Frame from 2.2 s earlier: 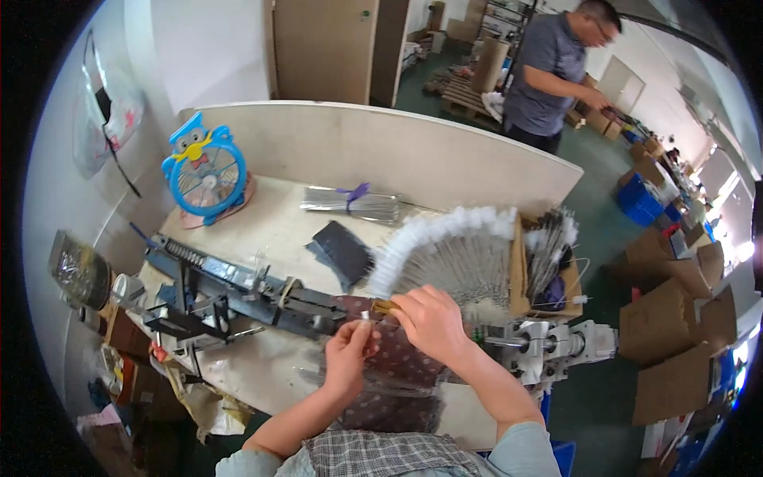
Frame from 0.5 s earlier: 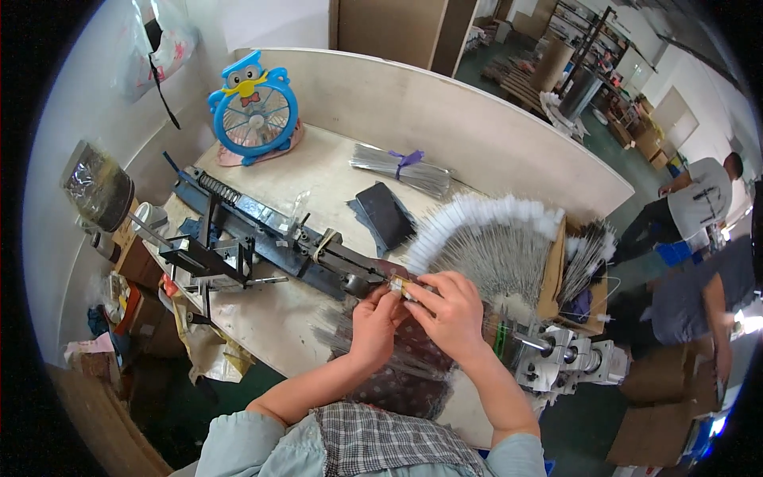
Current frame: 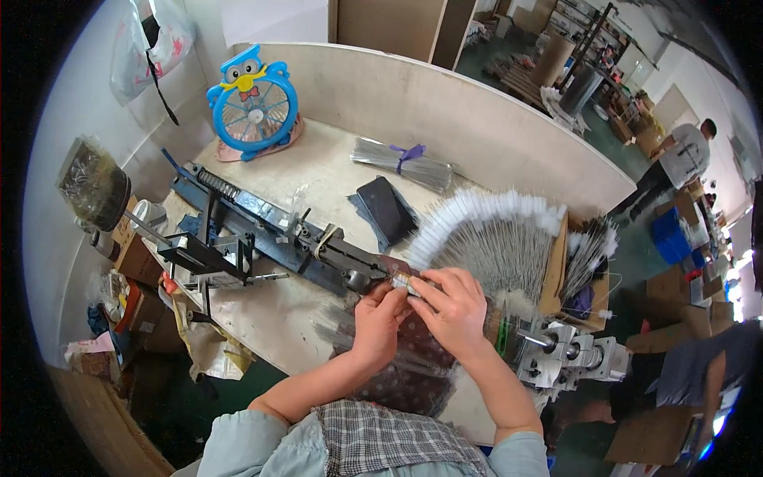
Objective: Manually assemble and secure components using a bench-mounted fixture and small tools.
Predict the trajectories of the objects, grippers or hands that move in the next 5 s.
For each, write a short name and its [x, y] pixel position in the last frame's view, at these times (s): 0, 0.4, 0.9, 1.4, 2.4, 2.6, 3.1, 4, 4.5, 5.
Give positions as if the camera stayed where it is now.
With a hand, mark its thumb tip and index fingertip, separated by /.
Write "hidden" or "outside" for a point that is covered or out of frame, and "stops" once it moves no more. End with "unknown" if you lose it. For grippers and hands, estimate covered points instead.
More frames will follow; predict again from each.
white-wrapped clamp lever: hidden hidden hidden hidden [381, 319] [379, 311] [344, 289] stops
wire brush with white bristles: [402, 283] [406, 285] [407, 284] [409, 285] [418, 290] [418, 290] [425, 301] [437, 374] [464, 210] hidden
left hand: [400, 289]/[405, 286] [395, 285]/[397, 292] [399, 287]/[402, 289] [367, 279]/[399, 282] [273, 310]/[285, 306] [399, 319]/[397, 318] [402, 356]/[410, 367] [461, 329]/[454, 315] [465, 296]/[472, 289] [388, 336]/[394, 327]
right hand: [417, 300]/[419, 283] [418, 301]/[421, 283] [423, 300]/[427, 283] [445, 311]/[448, 299] [457, 372]/[454, 363] [450, 370]/[445, 360] [541, 346]/[541, 334] [512, 310]/[513, 304] [508, 319]/[509, 314] [430, 298]/[429, 292]

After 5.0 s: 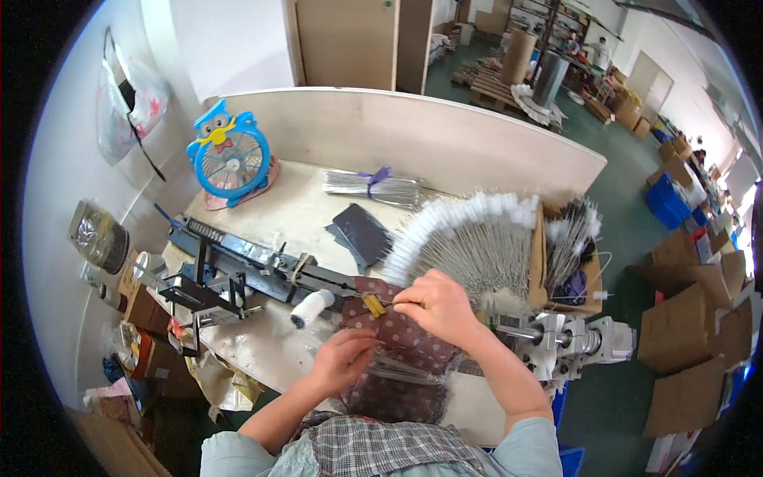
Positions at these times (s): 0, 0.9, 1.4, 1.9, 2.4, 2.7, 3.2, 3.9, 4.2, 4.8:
small yellow brass tool: [373, 305] [373, 305] [370, 318] [379, 316] [380, 333] [389, 326] [423, 315] [380, 296] [385, 304] [383, 304]
white-wrapped clamp lever: [311, 308] [354, 334] [350, 330] [350, 330] [350, 330] [350, 330] [350, 330] hidden hidden hidden
wire brush with white bristles: hidden hidden hidden hidden hidden [291, 322] [413, 308] [376, 298] stops
left hand: [372, 352]/[375, 342] [365, 328]/[368, 326] [270, 333]/[271, 331] [233, 344]/[237, 342] [262, 315]/[270, 320] [290, 328]/[296, 329] [408, 316]/[415, 316] [373, 304]/[380, 311] [362, 299]/[383, 306] [354, 301]/[372, 297]
right hand: [400, 309]/[399, 304] [392, 335]/[390, 323] [380, 323]/[382, 316] [386, 318]/[388, 311] [392, 336]/[394, 327] [410, 325]/[407, 313] [437, 318]/[435, 306] [390, 299]/[391, 293] [392, 298]/[391, 296] [378, 309]/[382, 289]

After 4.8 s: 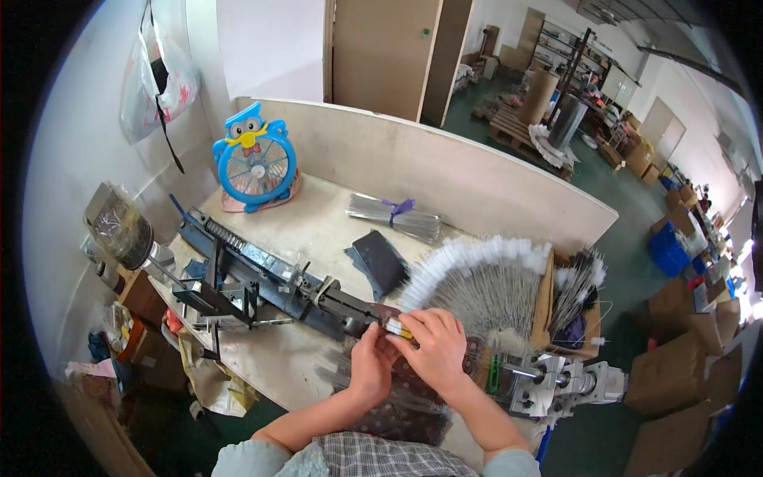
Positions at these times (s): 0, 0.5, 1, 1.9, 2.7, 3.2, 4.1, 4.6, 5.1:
black dispenser lever handle: [212, 353] [212, 353] [212, 353] [212, 353] [212, 353] [212, 353] [176, 336] [194, 353] [194, 353]
wire brush with white bristles: [393, 326] [395, 326] [393, 328] [393, 325] [398, 326] [398, 333] [404, 332] [404, 332] [414, 368]
left hand: [373, 327]/[391, 325] [389, 332]/[396, 331] [387, 332]/[394, 328] [387, 331]/[392, 328] [391, 331]/[396, 325] [355, 326]/[390, 330] [173, 329]/[184, 332] [359, 351]/[364, 349] [363, 361]/[383, 380]
right hand: [397, 337]/[404, 318] [409, 342]/[411, 329] [402, 342]/[400, 324] [404, 340]/[403, 326] [407, 343]/[409, 326] [426, 355]/[427, 344] [436, 397]/[441, 398] [446, 402]/[443, 392] [508, 388]/[505, 375]

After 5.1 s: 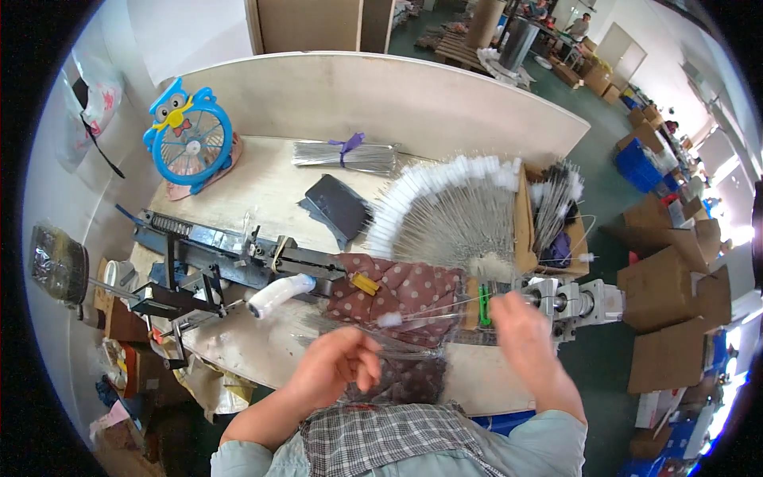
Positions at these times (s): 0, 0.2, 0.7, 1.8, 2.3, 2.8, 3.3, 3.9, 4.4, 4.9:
small yellow brass tool: [365, 284] [365, 284] [365, 284] [365, 284] [365, 284] [357, 289] [374, 316] [379, 317] [384, 288] [406, 277]
white-wrapped clamp lever: [280, 295] [280, 295] [280, 295] [347, 317] [337, 312] stops
wire brush with white bristles: [390, 320] [441, 211] [427, 353] hidden hidden hidden hidden hidden hidden hidden
left hand: [333, 326]/[360, 342] [439, 326]/[438, 317] [456, 291]/[458, 283] [348, 307]/[335, 322] [353, 315]/[345, 318] [229, 318]/[242, 321] [224, 318]/[231, 319] [184, 359]/[182, 358] [229, 310]/[244, 315] [288, 324]/[295, 326]
right hand: [495, 320]/[489, 308] [521, 282]/[514, 266] [482, 266]/[480, 256] [347, 281]/[348, 278] [383, 317]/[374, 305] [365, 295]/[362, 277] [384, 320]/[387, 307] [399, 318]/[395, 305] [407, 293]/[402, 280] [421, 283]/[419, 272]

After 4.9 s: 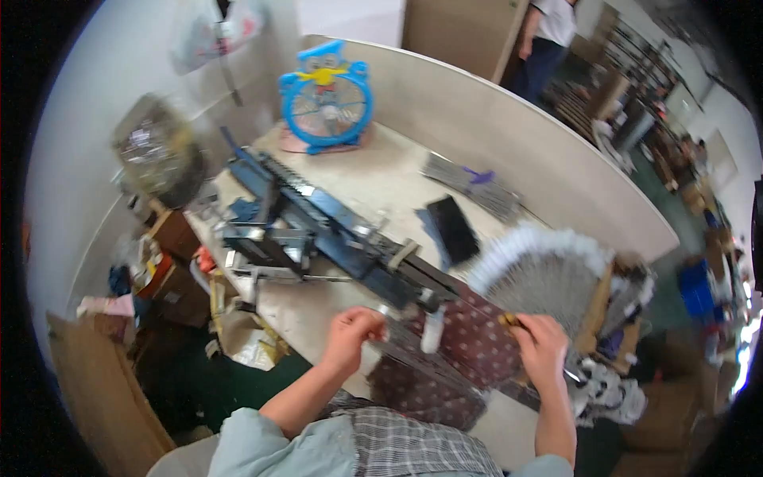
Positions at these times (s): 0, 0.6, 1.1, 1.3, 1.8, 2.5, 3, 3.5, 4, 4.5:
small yellow brass tool: [509, 321] [502, 336] [472, 313] [473, 314] hidden hidden hidden hidden hidden hidden
wire brush with white bristles: [384, 312] [466, 308] [453, 303] [454, 304] [450, 299] [448, 299] [456, 301] [454, 302] [454, 298] [437, 300]
left hand: [374, 316]/[378, 320] [474, 319]/[476, 324] [455, 311]/[461, 319] [448, 300]/[465, 310] [455, 309]/[462, 309] [461, 309]/[461, 309] [455, 305]/[462, 309] [452, 307]/[461, 305] [459, 308]/[459, 309] [410, 291]/[437, 299]
right hand: [515, 330]/[517, 319] [509, 340]/[509, 328] [478, 310]/[478, 303] [476, 312]/[479, 302] [473, 320]/[479, 305] [473, 324]/[475, 305] [477, 325]/[483, 309] [471, 322]/[476, 305] [473, 324]/[481, 308] [484, 335]/[485, 328]

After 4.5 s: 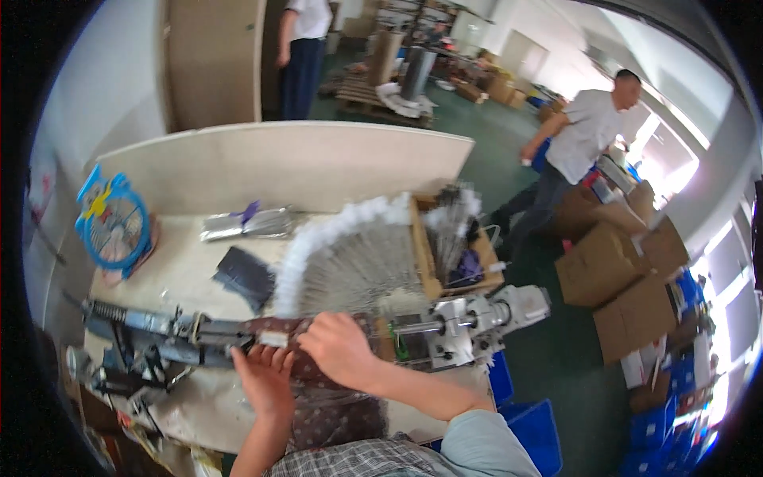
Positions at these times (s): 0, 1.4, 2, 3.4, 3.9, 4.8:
small yellow brass tool: hidden [281, 344] [281, 344] [281, 344] [281, 344] [294, 366]
white-wrapped clamp lever: [252, 365] [252, 365] [252, 365] [262, 371] [276, 371] [271, 370]
wire brush with white bristles: [274, 339] [300, 335] [320, 380] hidden hidden hidden
left hand: [231, 349]/[264, 340] [214, 393]/[222, 382] [260, 386]/[290, 400] [252, 360]/[270, 369] [281, 362]/[284, 364] [176, 386]/[184, 387]
right hand: [311, 349]/[307, 342] [378, 384]/[372, 377] [426, 345]/[419, 334] [266, 340]/[268, 335] [305, 356]/[298, 344] [305, 366]/[302, 355]

